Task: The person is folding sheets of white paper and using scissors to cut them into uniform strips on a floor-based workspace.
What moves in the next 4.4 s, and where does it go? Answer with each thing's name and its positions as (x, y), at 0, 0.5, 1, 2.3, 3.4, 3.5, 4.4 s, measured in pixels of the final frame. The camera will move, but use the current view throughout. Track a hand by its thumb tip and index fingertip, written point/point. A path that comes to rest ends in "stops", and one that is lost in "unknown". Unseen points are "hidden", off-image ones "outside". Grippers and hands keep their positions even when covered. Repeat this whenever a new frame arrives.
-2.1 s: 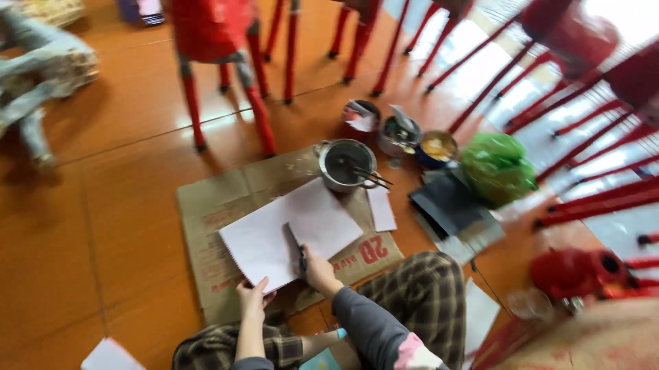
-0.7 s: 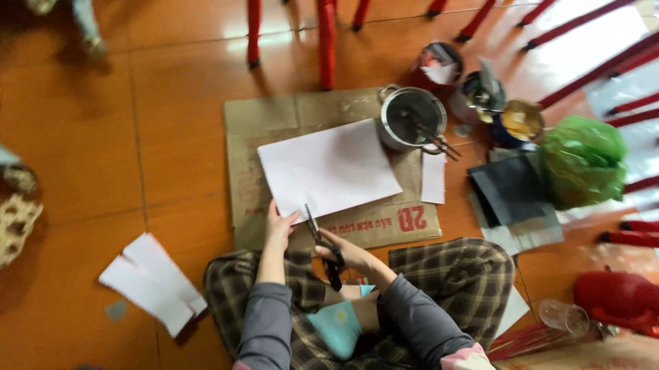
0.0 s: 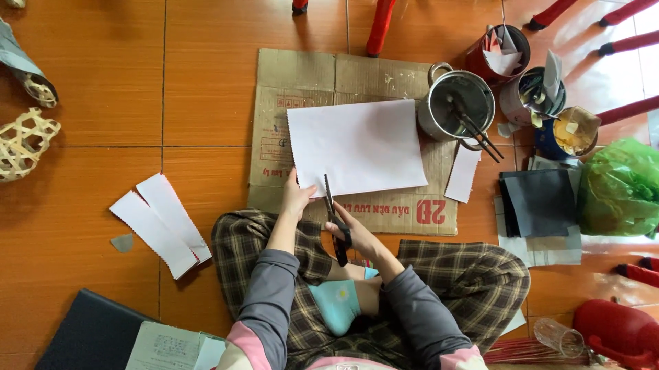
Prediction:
black-handled scissors: (335, 219) (333, 212) (330, 221) (332, 187) (333, 179) (342, 183) (355, 184)
stack of white paper sheets: (356, 148) (361, 158) (357, 172) (372, 186) (383, 192) stops
white zigzag-edged paper strip: hidden hidden hidden hidden (277, 176) (232, 158) (187, 192)
left hand: (315, 187)/(294, 168) (319, 197)/(300, 177) (312, 185)/(292, 167) (324, 192)/(303, 166) (279, 180)/(249, 147) (240, 170)/(205, 142) (333, 206)/(323, 197)
right hand: (326, 223)/(332, 202) (323, 214)/(330, 195) (319, 224)/(325, 204) (321, 186)/(331, 171) (321, 183)/(334, 160) (327, 190)/(340, 164) (344, 200)/(356, 172)

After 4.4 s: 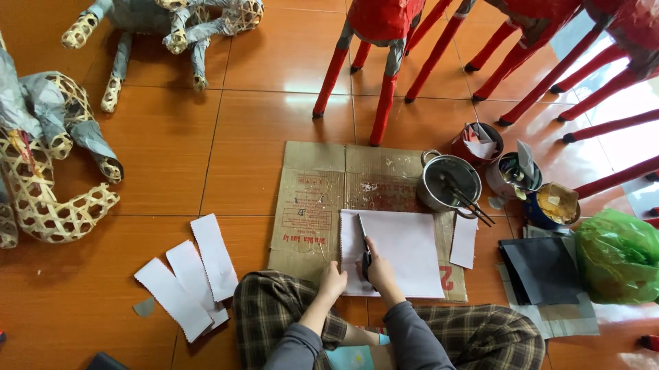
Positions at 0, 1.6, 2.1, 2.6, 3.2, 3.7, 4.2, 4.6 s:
black-handled scissors: (366, 249) hidden hidden (363, 252) (367, 248) (372, 261) (357, 279) (354, 282)
stack of white paper sheets: (391, 254) hidden hidden (391, 256) (352, 218) (358, 214) (367, 217) (369, 219)

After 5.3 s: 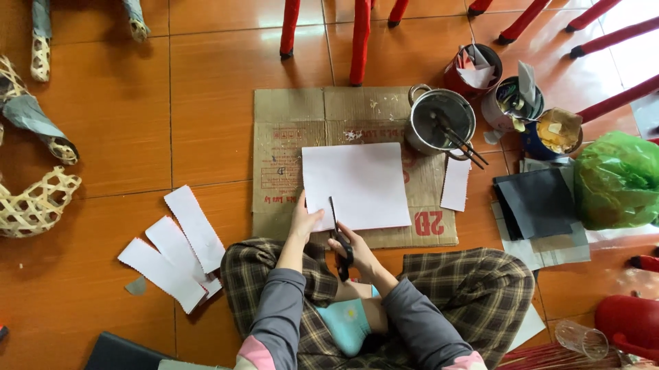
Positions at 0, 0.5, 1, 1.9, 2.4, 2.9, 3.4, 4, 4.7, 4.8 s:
black-handled scissors: (338, 236) (338, 231) (341, 219) (345, 200) (346, 192) (345, 198) (363, 200) (363, 205) stops
stack of white paper sheets: (355, 186) (361, 195) (367, 202) (375, 208) (376, 208) (378, 208) (380, 212) (380, 212) (382, 212) (370, 198)
white zigzag-edged paper strip: hidden hidden hidden hidden hidden hidden (189, 193) (173, 252) stops
left hand: (325, 212)/(304, 191) (327, 218)/(308, 196) (336, 222)/(319, 200) (341, 230)/(326, 203) (336, 231)/(321, 204) (335, 230)/(321, 204) (210, 216)/(178, 209) (335, 236)/(331, 223) (364, 241)/(354, 227) (346, 227)/(338, 211)
right hand: (327, 240)/(334, 220) (326, 233)/(336, 215) (330, 217)/(341, 203) (333, 202)/(346, 191) (333, 195)/(346, 184) (331, 194)/(345, 182) (348, 203)/(366, 185) (348, 210)/(364, 190) (350, 207)/(365, 188) (347, 214)/(360, 188)

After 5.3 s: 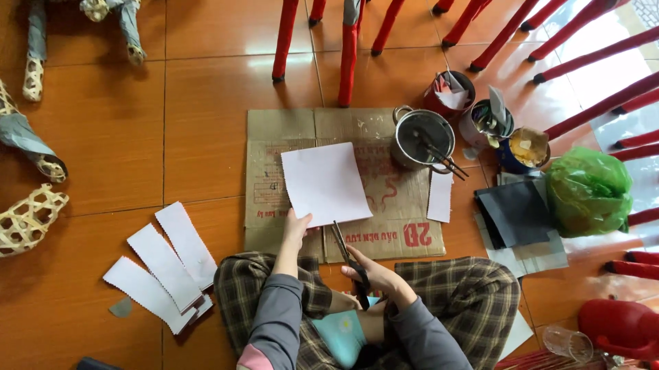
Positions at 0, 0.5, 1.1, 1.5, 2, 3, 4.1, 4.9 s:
black-handled scissors: (352, 264) (341, 249) (340, 243) (342, 246) (342, 240) (344, 215) (375, 207) (372, 217)
stack of white paper sheets: (325, 185) (339, 188) (344, 199) (348, 201) (353, 211) (356, 211) (365, 218) (363, 217)
white zigzag-edged paper strip: hidden hidden hidden hidden hidden hidden (157, 239) (160, 267)
left hand: (310, 215)/(299, 210) (325, 221)/(311, 211) (333, 229)/(320, 217) (330, 225)/(311, 213) (337, 227)/(318, 208) (341, 228)/(331, 212) (190, 242)/(154, 244) (346, 237)/(336, 234)
right hand: (341, 271)/(346, 246) (334, 250)/(339, 235) (334, 242)/(338, 229) (332, 247)/(340, 232) (336, 236)/(341, 228) (332, 214)/(342, 203) (362, 208)/(379, 194) (359, 215)/(380, 202)

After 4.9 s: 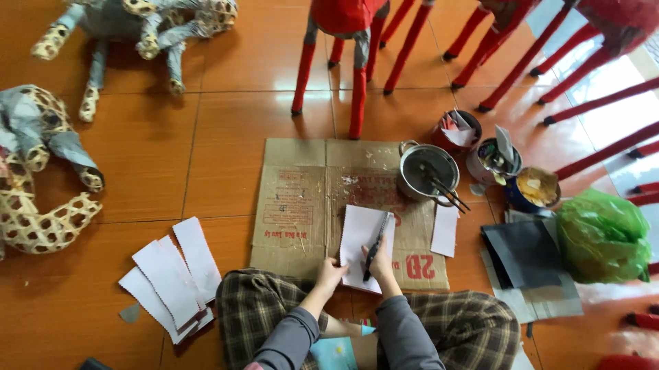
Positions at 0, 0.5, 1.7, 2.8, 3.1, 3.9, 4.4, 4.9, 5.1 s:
black-handled scissors: (375, 249) (366, 250) (344, 279) (343, 263) (345, 250) (348, 247) (374, 248) (363, 253) (374, 247)
stack of white paper sheets: (367, 248) (333, 220) (335, 217) (340, 232) (342, 238) (360, 249) (360, 249) (339, 259) (311, 239)
white zigzag-edged paper strip: hidden hidden hidden hidden hidden (332, 243) (346, 243) (346, 253) (313, 239)
left hand: (348, 267)/(339, 264) (321, 245)/(302, 224) (324, 244)/(309, 227) (331, 257)/(315, 236) (333, 262)/(317, 241) (336, 266)/(322, 242) (347, 263)/(335, 242) (343, 270)/(338, 246) (316, 239)/(298, 218)
right hand: (362, 246)/(384, 234) (353, 258)/(365, 233) (333, 279)/(343, 261) (331, 260)/(340, 248) (338, 248)/(342, 238) (336, 241)/(349, 231) (363, 242)/(369, 246) (352, 248)/(355, 261) (356, 249)/(379, 241)

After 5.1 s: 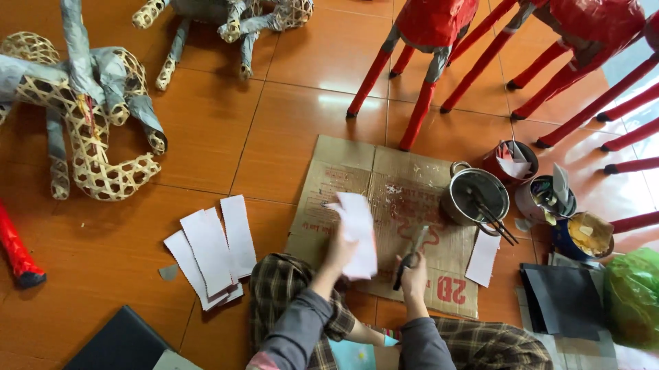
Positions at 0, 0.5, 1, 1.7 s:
black-handled scissors: (411, 258) (422, 260) (420, 270) (420, 270)
stack of white paper sheets: (356, 236) (208, 268) (201, 279) (201, 279)
white zigzag-edged paper strip: (356, 236) (203, 274) (194, 286) (194, 286)
left hand: (359, 238)/(345, 214) (209, 282)/(197, 274) (217, 298)/(217, 289) (386, 333)/(379, 321)
right hand: (393, 256)/(416, 253) (404, 263)/(420, 254) (556, 365)/(581, 351) outside

